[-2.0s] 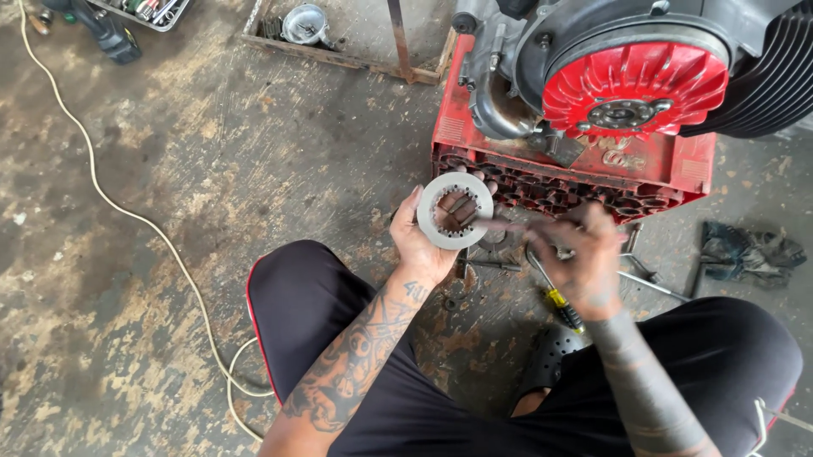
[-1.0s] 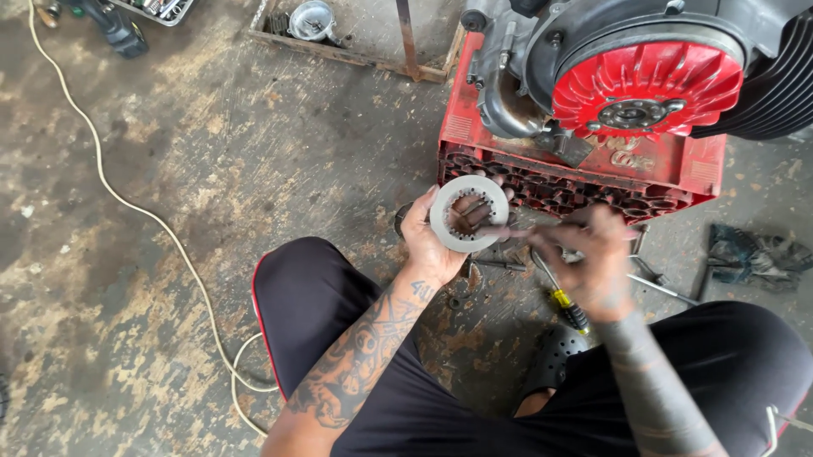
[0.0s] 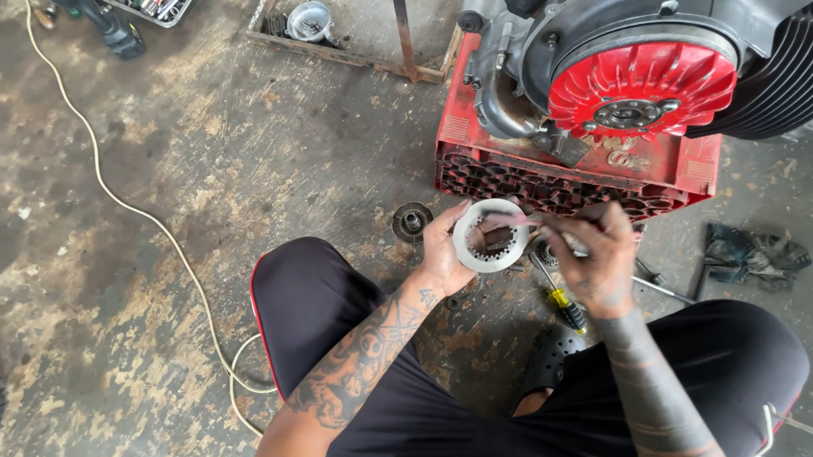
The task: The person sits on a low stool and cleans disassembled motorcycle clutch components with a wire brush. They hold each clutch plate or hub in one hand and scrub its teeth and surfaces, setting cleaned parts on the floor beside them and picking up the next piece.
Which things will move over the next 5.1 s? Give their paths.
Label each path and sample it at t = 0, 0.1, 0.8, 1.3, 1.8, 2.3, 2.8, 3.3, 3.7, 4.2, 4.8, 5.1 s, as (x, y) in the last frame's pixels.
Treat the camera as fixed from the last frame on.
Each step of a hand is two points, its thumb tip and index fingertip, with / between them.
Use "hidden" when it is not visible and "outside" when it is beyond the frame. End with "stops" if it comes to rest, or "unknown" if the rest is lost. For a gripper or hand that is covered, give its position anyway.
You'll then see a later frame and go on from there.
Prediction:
steel clutch plate with inner teeth: (490, 235) (493, 235) (493, 237) (493, 238) (494, 241) (492, 236) (488, 234) (487, 237) (488, 234) (489, 233) (457, 207) (466, 210)
red-handled wire brush: (533, 221) (557, 211) (507, 234) (523, 230) (537, 218) (532, 218) (501, 238) (514, 229) (507, 237) (504, 236) (504, 239) (502, 242)
left hand: (466, 204)/(494, 199) (467, 206)/(492, 200) (473, 203)/(494, 199) (474, 202)/(493, 201) (468, 200)/(503, 199) (459, 192)/(501, 198) (450, 183)/(489, 180) (440, 189)/(503, 202) (441, 185)/(466, 183) (442, 181)/(488, 181) (420, 174)/(448, 166) (431, 179)/(470, 165)
right hand: (550, 227)/(553, 218) (569, 217)/(573, 208) (518, 240)/(520, 235) (526, 237)/(526, 229) (548, 223)/(547, 216) (541, 224)/(541, 217) (509, 245)/(511, 237) (519, 238)/(526, 234) (510, 243)/(515, 234) (505, 244)/(510, 236) (509, 249)/(513, 242) (512, 249)/(517, 243)

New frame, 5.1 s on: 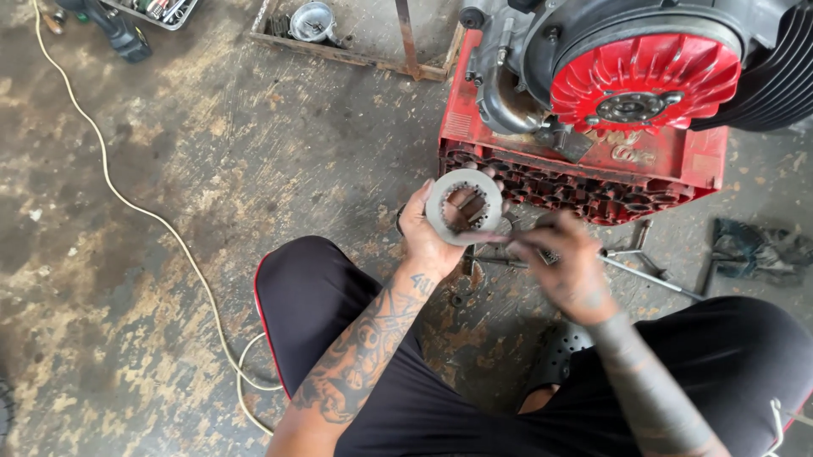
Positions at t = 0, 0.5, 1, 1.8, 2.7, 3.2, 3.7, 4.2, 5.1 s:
steel clutch plate with inner teeth: (462, 207) (471, 212) (481, 219) (492, 231) (457, 204) (497, 214) (462, 205) (452, 203) (462, 204)
red-handled wire brush: (500, 239) (529, 225) (542, 203) (528, 213) (506, 237) (570, 220) (547, 231) (501, 229) (515, 226)
left hand: (427, 177)/(466, 162) (436, 180)/(466, 174) (448, 192)/(471, 189) (460, 188)/(495, 189) (429, 174)/(450, 163) (448, 179)/(489, 172) (413, 175)/(471, 156) (417, 184)/(453, 152) (423, 176)/(469, 161)
right hand: (511, 245)/(515, 239) (538, 229)/(539, 224) (553, 210)/(555, 201) (534, 221)/(535, 213) (511, 242)/(513, 238) (531, 227)/(535, 228) (526, 244)/(541, 226) (506, 245)/(507, 245) (514, 242)/(517, 235)

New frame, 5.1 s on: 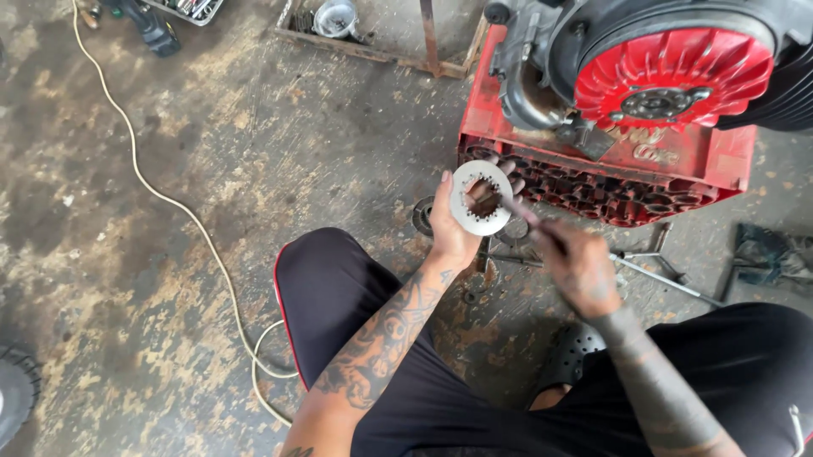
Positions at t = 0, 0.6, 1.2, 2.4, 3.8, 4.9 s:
red-handled wire brush: (533, 222) (506, 250) (516, 247) (502, 235) (526, 227) (541, 237)
left hand: (445, 167)/(491, 154) (445, 164)/(495, 161) (467, 167)/(493, 163) (450, 169)/(487, 145) (442, 168)/(471, 158) (445, 161)/(480, 167)
right hand: (532, 237)/(535, 231) (522, 253)/(521, 247) (523, 260)/(524, 253) (503, 253)/(505, 249) (528, 248)/(530, 243) (540, 251)/(545, 244)

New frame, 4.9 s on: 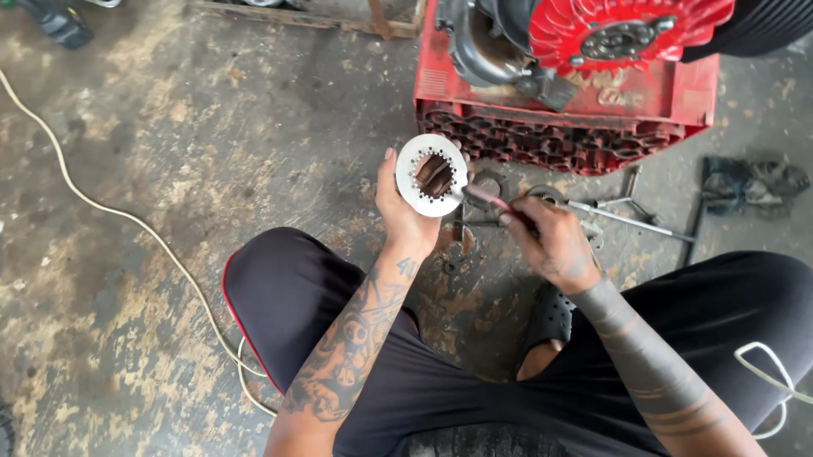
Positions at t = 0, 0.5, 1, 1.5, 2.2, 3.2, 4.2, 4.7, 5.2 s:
steel clutch plate with inner teeth: (431, 175) (420, 164) (405, 189) (396, 204) (402, 203) (400, 200) (399, 207) stops
red-handled wire brush: (502, 206) (565, 175) (476, 208) (422, 208) (435, 195) (425, 194) (421, 196) (481, 219) (491, 219)
left hand: (388, 141)/(427, 143) (371, 127)/(429, 127) (341, 134)/(355, 152) (403, 179)/(395, 188) (381, 202)/(380, 191) (383, 201)/(382, 189) (382, 211)/(374, 199) (380, 213)/(372, 205) (396, 210)/(386, 213)
right hand: (502, 220)/(507, 213) (566, 198)/(566, 195) (464, 226)/(461, 227) (405, 222)/(412, 221) (422, 204)/(427, 207) (416, 201)/(424, 197) (413, 206)/(424, 195) (473, 227)/(484, 220) (483, 228)/(490, 222)

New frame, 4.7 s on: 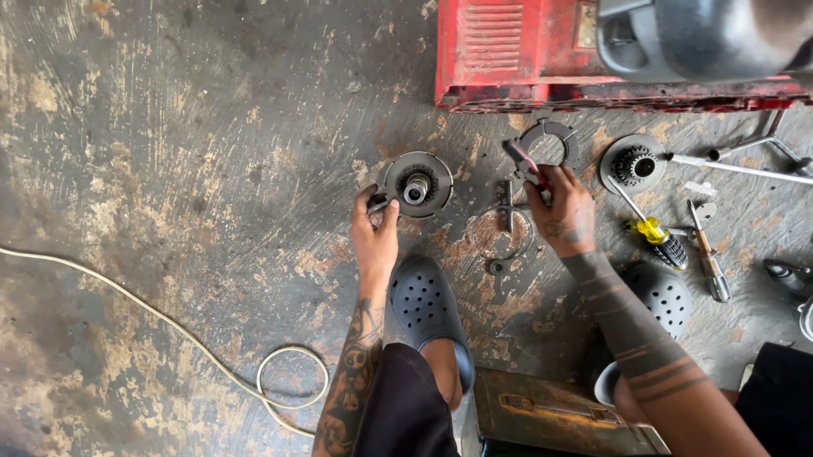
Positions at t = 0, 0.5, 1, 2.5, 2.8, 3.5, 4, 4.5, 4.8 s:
steel clutch plate with inner teeth: (418, 184) (423, 182) (421, 187) hidden hidden hidden hidden (484, 170) (481, 160)
red-handled wire brush: (531, 170) (553, 174) (578, 174) (541, 200) stops
clutch basket with center shaft: (417, 188) (419, 186) (418, 191) (464, 207) (464, 204) (460, 209) (463, 221) (415, 211) (400, 210)
left hand: (393, 204)/(376, 188) (413, 195)/(397, 189) (418, 192)/(405, 190) (458, 234)/(464, 215) (461, 236)/(466, 217) (446, 201)/(446, 193) (469, 222)/(461, 207) (388, 195)/(393, 193) (369, 195)/(391, 189)
right hand: (522, 186)/(536, 173) (538, 191)/(547, 180) (559, 195)/(566, 186) (499, 194)/(472, 198) (522, 185)/(472, 183) (500, 224)/(461, 164) (485, 205)/(468, 179) (476, 182)/(474, 146) (467, 182)/(447, 161)

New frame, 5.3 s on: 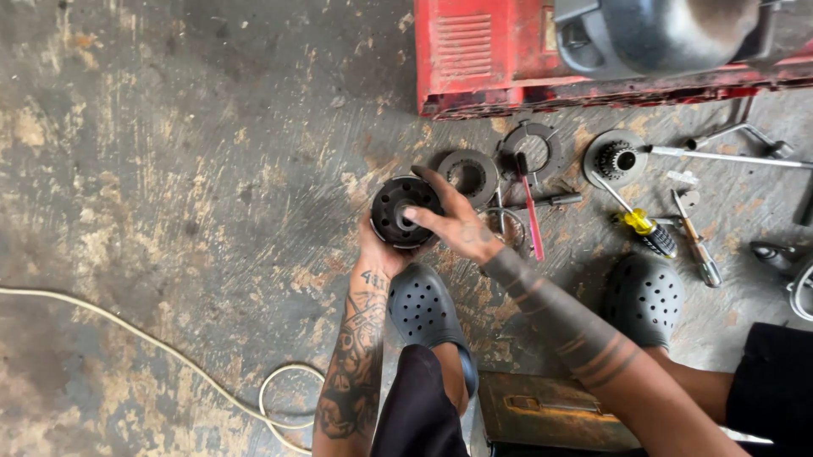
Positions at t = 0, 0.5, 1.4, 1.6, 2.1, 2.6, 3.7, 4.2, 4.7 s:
red-handled wire brush: (530, 206) (530, 206) (530, 206) (530, 206) (530, 206) (530, 206) (516, 187) (669, 172) outside
clutch basket with center shaft: (405, 212) (400, 197) (403, 203) (405, 200) (389, 206) (402, 218) stops
clutch gear hub with round flange: (616, 159) (616, 159) (638, 162) (628, 172) (391, 223) (399, 226) (317, 417) hidden hidden
left hand: (374, 206)/(403, 202) (394, 208)/(400, 211) (393, 217)/(375, 204) (393, 217)/(376, 203) (374, 215)/(379, 196) (364, 222)/(353, 203) (269, 405)/(275, 324) unknown
right hand: (394, 214)/(411, 169) (386, 213)/(408, 155) (633, 158)/(652, 148) (622, 177)/(651, 146) (410, 236)/(401, 205) (431, 234)/(430, 196) (519, 217)/(524, 217) (702, 254)/(708, 239) outside

